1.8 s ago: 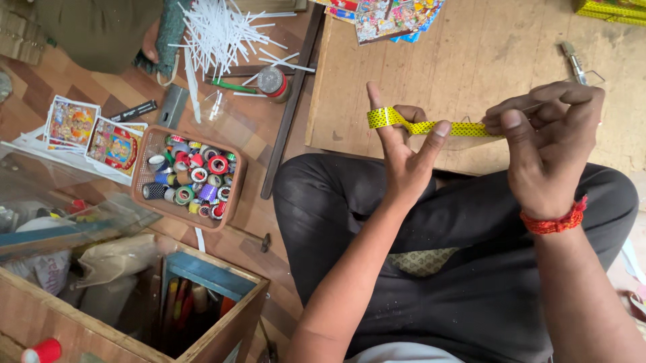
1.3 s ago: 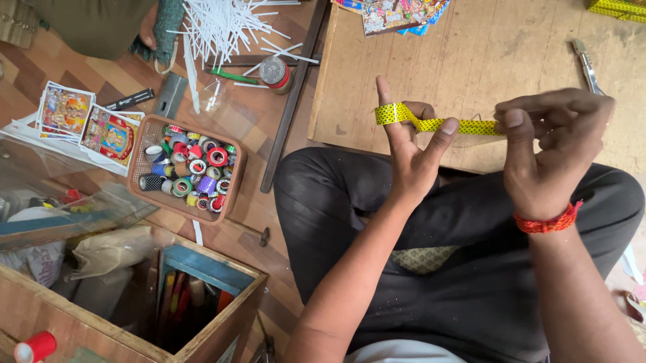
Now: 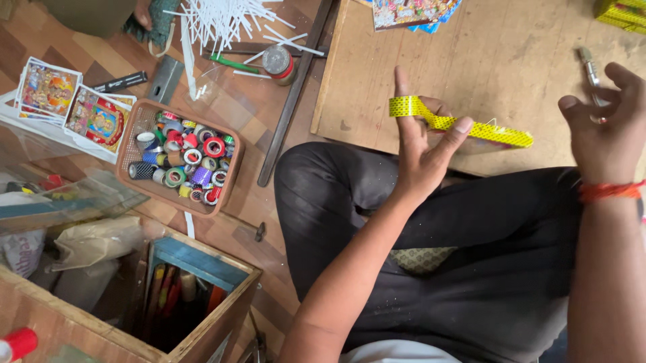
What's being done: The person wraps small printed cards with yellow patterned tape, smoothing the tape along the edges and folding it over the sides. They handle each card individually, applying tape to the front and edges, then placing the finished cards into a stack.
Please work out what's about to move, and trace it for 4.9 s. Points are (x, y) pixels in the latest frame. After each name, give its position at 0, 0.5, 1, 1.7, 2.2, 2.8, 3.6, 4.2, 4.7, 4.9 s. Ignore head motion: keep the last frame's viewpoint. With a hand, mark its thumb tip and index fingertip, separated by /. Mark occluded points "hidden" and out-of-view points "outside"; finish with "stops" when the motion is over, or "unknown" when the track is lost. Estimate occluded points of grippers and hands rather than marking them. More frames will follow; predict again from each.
picture card edged with yellow tape: (482, 138) (473, 138) (474, 139) (447, 133) (448, 137) (494, 175) (477, 199) (456, 188) (426, 174) (415, 168)
roll of yellow patterned tape: (405, 106) (403, 101) (397, 102) (389, 117) (390, 122) (426, 145) (442, 154) (394, 145) (448, 140) (478, 135)
left hand: (465, 126)/(396, 79) (471, 128)/(399, 70) (465, 121)/(392, 71) (435, 118)/(384, 86) (440, 139)/(385, 90) (480, 168)/(428, 110) (484, 197)/(459, 118) (445, 186)/(406, 105) (458, 186)/(475, 119) (481, 183)/(503, 112)
right hand: (567, 92)/(610, 68) (484, 152)/(494, 134) (483, 152)/(499, 136) (462, 142)/(468, 134) (469, 152)/(441, 120) (515, 176)/(535, 168) (493, 222)/(498, 196) (466, 201)/(489, 189) (451, 197)/(460, 186) (456, 198)/(472, 182)

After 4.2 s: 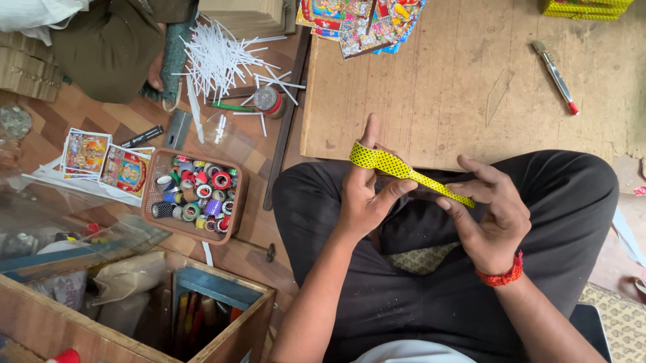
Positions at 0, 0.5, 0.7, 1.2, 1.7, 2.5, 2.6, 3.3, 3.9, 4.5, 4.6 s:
picture card edged with yellow tape: (426, 186) (402, 177) (395, 174) (414, 170) (419, 176) (421, 174) (423, 171) (415, 168) (409, 168) (401, 180) (391, 173)
roll of yellow patterned tape: (364, 155) (410, 144) (441, 135) (343, 122) (342, 134) (345, 135) (342, 136) (344, 127) (339, 132) (331, 146) (331, 142)
left hand: (414, 184)/(371, 119) (430, 184)/(427, 122) (455, 179)/(457, 112) (357, 127)/(344, 101) (374, 140)/(346, 110) (378, 140)/(347, 109) (378, 141)/(345, 108) (376, 133)/(345, 100) (352, 135)/(340, 109) (375, 152)/(325, 119) (373, 144)/(323, 116)
right hand: (439, 196)/(456, 182) (432, 196)/(439, 184) (440, 197)/(452, 179) (450, 186)/(457, 180) (455, 186)/(462, 179) (470, 180)/(473, 170) (485, 153)/(471, 156) (467, 175)/(455, 149) (401, 153)/(411, 150) (406, 169)/(410, 154) (392, 180)/(385, 148)

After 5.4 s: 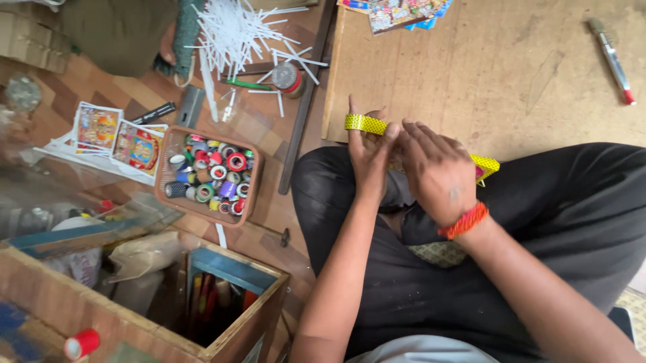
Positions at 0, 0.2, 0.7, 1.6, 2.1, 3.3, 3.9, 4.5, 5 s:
picture card edged with yellow tape: (444, 161) (434, 160) (432, 165) (442, 155) (447, 158) (451, 169) (452, 179) (444, 178) (443, 182)
roll of yellow patterned tape: (356, 123) (360, 132) (361, 131) (398, 80) (396, 90) (395, 105) (384, 123) (374, 124) (373, 127)
left hand: (395, 129)/(353, 100) (396, 142)/(357, 108) (397, 142)/(357, 109) (426, 100)/(403, 57) (438, 112)/(404, 60) (437, 124)/(396, 72) (438, 138)/(381, 88) (423, 137)/(373, 94) (429, 151)/(376, 100)
right hand: (411, 153)/(407, 131) (400, 151)/(396, 130) (470, 170)/(462, 150) (468, 164)/(467, 152) (472, 166)/(472, 154) (469, 153)/(462, 124) (449, 154)/(455, 154) (497, 202)/(491, 161) (519, 88)/(569, 40)

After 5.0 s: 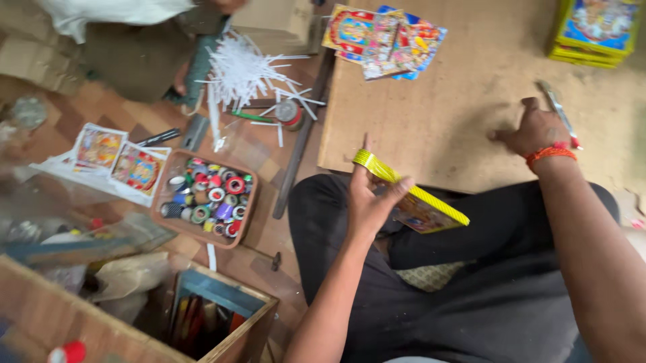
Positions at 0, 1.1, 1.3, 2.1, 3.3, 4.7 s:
picture card edged with yellow tape: (426, 209) (437, 212) (439, 210) (428, 206) (415, 196) (600, 33)
roll of yellow patterned tape: (364, 158) (362, 164) (359, 171) (365, 180) (339, 165) (342, 127)
left hand: (413, 181)/(368, 135) (424, 199)/(351, 140) (423, 196)/(348, 148) (416, 201)/(353, 153) (383, 160)/(340, 142) (298, 57)/(283, 57)
right hand: (488, 134)/(526, 97) (433, 163)/(435, 138) (456, 148)/(453, 124) (418, 219)/(399, 186) (442, 224)/(443, 218) (512, 142)/(513, 134)

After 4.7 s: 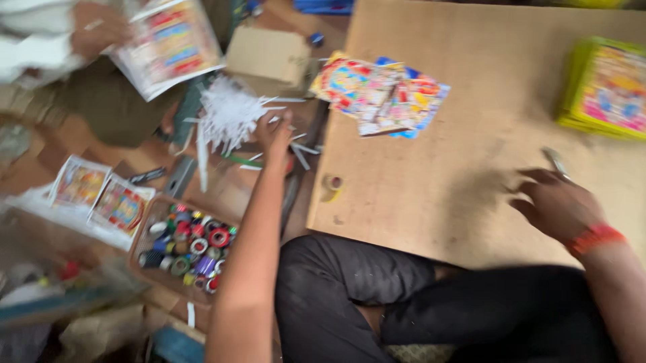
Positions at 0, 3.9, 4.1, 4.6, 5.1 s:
utility knife with red end: (558, 167) (575, 193) stops
small clear glass pane: hidden hidden (558, 242) (434, 215) (437, 211)
left hand: (292, 104)/(277, 100) (477, 192)/(473, 187) (454, 178)/(466, 170) (387, 234)/(388, 195) (392, 218)/(402, 193)
right hand: (515, 202)/(516, 192) (609, 279)/outside (565, 284)/(627, 247) (452, 250)/(455, 197) (482, 233)/(473, 207)

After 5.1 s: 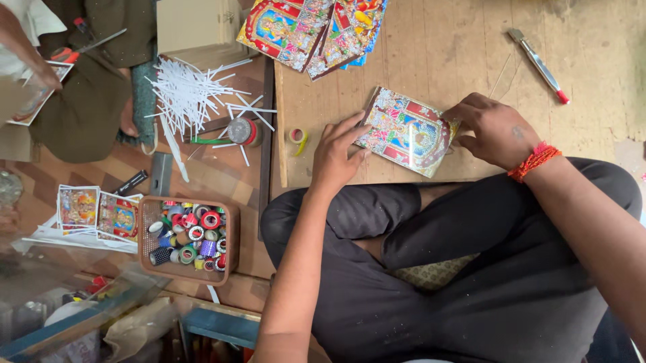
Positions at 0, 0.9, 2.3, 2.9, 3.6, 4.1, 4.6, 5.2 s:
roll of yellow patterned tape: (298, 136) (298, 136) (298, 136) (298, 136) (298, 136) (298, 136) (298, 136) (358, 164)
left hand: (367, 154)/(369, 125) (373, 155)/(366, 131) (392, 164)/(374, 126) (389, 163)/(371, 132) (366, 153)/(351, 144) (366, 154)/(349, 146) (365, 150)/(350, 139) (366, 168)/(356, 154)
right hand: (460, 142)/(445, 117) (433, 183)/(431, 126) (445, 169)/(442, 138) (442, 163)/(446, 131) (465, 131)/(465, 121) (463, 130)/(471, 126) (467, 132)/(469, 120) (449, 184)/(450, 160)

